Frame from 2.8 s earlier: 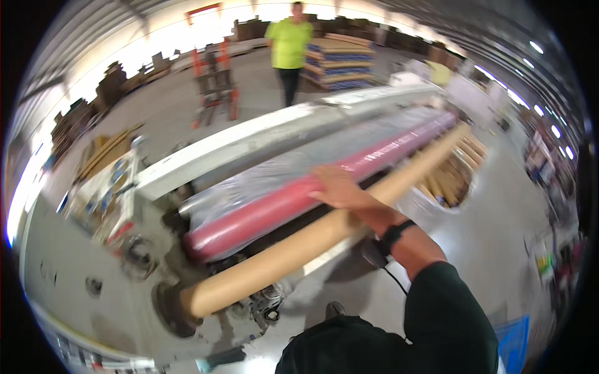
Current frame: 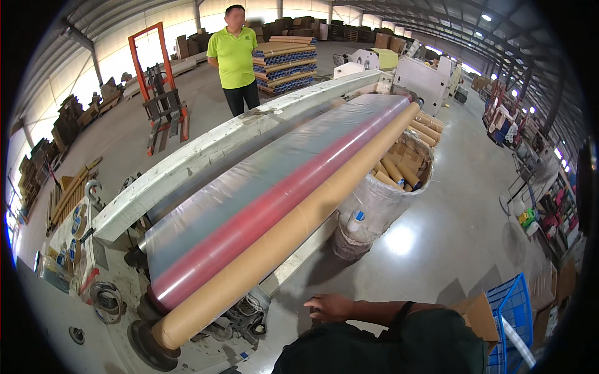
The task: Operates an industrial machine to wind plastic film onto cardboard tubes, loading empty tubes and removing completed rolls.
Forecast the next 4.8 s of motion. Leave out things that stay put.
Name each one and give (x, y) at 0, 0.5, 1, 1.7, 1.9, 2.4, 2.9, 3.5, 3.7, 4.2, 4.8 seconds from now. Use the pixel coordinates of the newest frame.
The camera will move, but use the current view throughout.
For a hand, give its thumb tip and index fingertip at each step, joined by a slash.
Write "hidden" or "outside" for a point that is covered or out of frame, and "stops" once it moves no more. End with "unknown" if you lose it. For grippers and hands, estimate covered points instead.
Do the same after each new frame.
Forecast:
right hand: (313, 316)/(306, 305) (332, 320)/(333, 314) (355, 322)/(357, 323) (362, 333)/(362, 333) (356, 353)/(357, 352) (357, 359)/(358, 357) (359, 362)/(359, 362) (353, 363)/(353, 363) (352, 364)/(351, 364) (321, 365)/(314, 351) unknown

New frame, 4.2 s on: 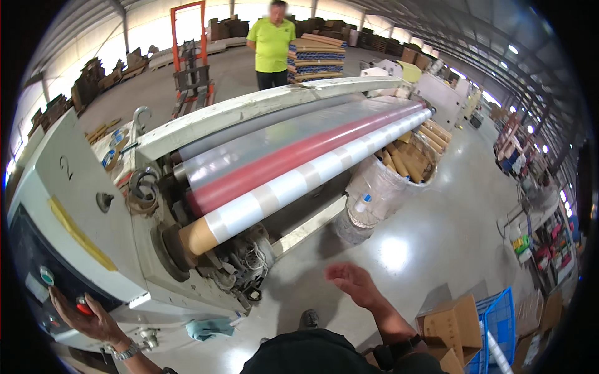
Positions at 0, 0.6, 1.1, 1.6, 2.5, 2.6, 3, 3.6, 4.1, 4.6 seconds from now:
right hand: (337, 284)/(331, 271) outside outside outside (340, 350)/(341, 349) stops

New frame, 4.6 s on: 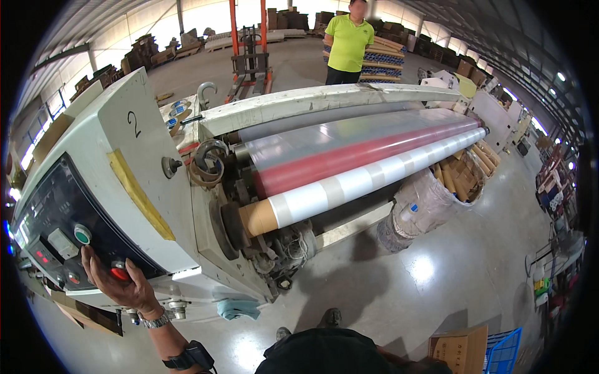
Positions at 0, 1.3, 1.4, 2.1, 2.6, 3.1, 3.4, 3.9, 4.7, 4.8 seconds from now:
left hand: (118, 259)/(89, 256) (112, 257)/(89, 248) (112, 257)/(88, 248) (113, 257)/(89, 249) (115, 257)/(89, 251) (114, 258)/(89, 253) (115, 257)/(90, 251) (116, 258)/(90, 253) (138, 256)/(105, 255) (140, 257)/(107, 256)

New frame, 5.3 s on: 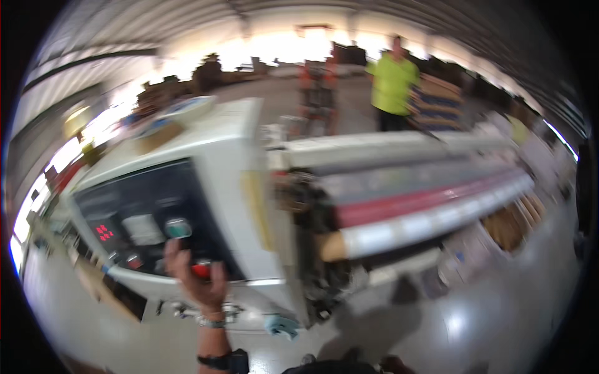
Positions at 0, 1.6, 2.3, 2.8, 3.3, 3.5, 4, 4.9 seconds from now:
left hand: (218, 257)/(191, 245) (193, 249)/(167, 235) (192, 247)/(165, 236) (205, 242)/(171, 235) (194, 249)/(167, 236) (203, 249)/(174, 238) (211, 262)/(179, 246) (195, 335)/(182, 325)
right hand: (384, 363)/(385, 360) (401, 373)/(399, 370) (407, 366)/(403, 363) (403, 370)/(401, 366) outside/(401, 373) outside/(396, 373) outside (354, 347)/(352, 340)

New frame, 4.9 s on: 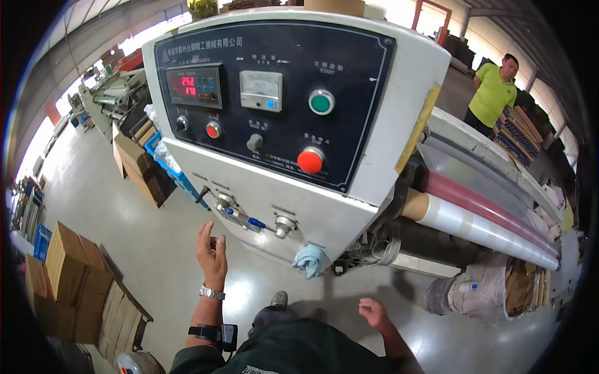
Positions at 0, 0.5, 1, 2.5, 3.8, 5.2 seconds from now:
blue-handled valve lever: (256, 223) (255, 221) (239, 210) (243, 213) (242, 214) hidden
left hand: (222, 240)/(214, 224) (240, 216)/(240, 209) (240, 209)/(238, 204) (240, 210)/(239, 204) (240, 211)/(238, 204) (284, 271)/(277, 256)
right hand: (359, 310)/(360, 303) (262, 233)/(263, 221) (248, 224)/(251, 221) (253, 226)/(253, 220) (252, 225)/(252, 222) (368, 288)/(368, 280)

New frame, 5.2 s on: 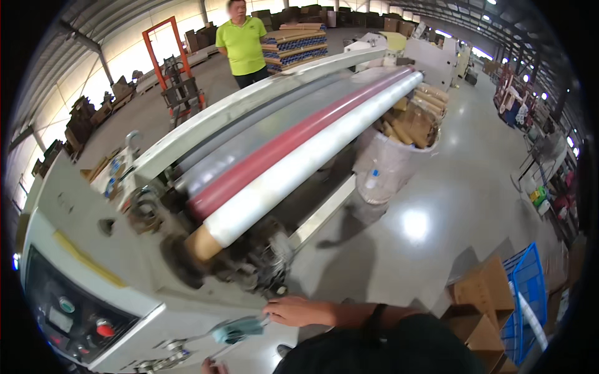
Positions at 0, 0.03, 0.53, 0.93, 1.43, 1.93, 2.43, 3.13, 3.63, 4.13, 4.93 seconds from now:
cardboard tube wound with plastic film: (323, 147) (323, 147) (360, 121) (352, 131) (355, 133) (326, 156) (304, 175) (304, 175) (376, 162) (379, 155) (325, 164)
clear plastic film sheet: (295, 117) (295, 117) (295, 117) (295, 117) (295, 117) (295, 117) (276, 153) (307, 124) (350, 100) stops
thin metal knife: hidden hidden (300, 74) (300, 74) (300, 74) (308, 74) (225, 185) hidden hidden (423, 74) (301, 78)
left hand: (223, 365)/(210, 360) (233, 355)/(219, 349) (276, 210)/(267, 172) (281, 211)/(269, 176) (303, 185)/(283, 162) (293, 181)/(267, 164) (206, 217)/(201, 217) (184, 240)/(181, 238) (276, 222)/(254, 221) (281, 199)/(269, 211) (226, 249)/(220, 244)
right hand: (271, 320)/(265, 314) (285, 314)/(278, 308) (376, 221)/(371, 216) (364, 139)/(351, 119) (341, 99)/(334, 89) (312, 78)/(315, 82) (243, 180)/(240, 183) (312, 155)/(311, 156) (402, 86)/(402, 87) (426, 69)/(426, 69) (326, 79)/(323, 80)

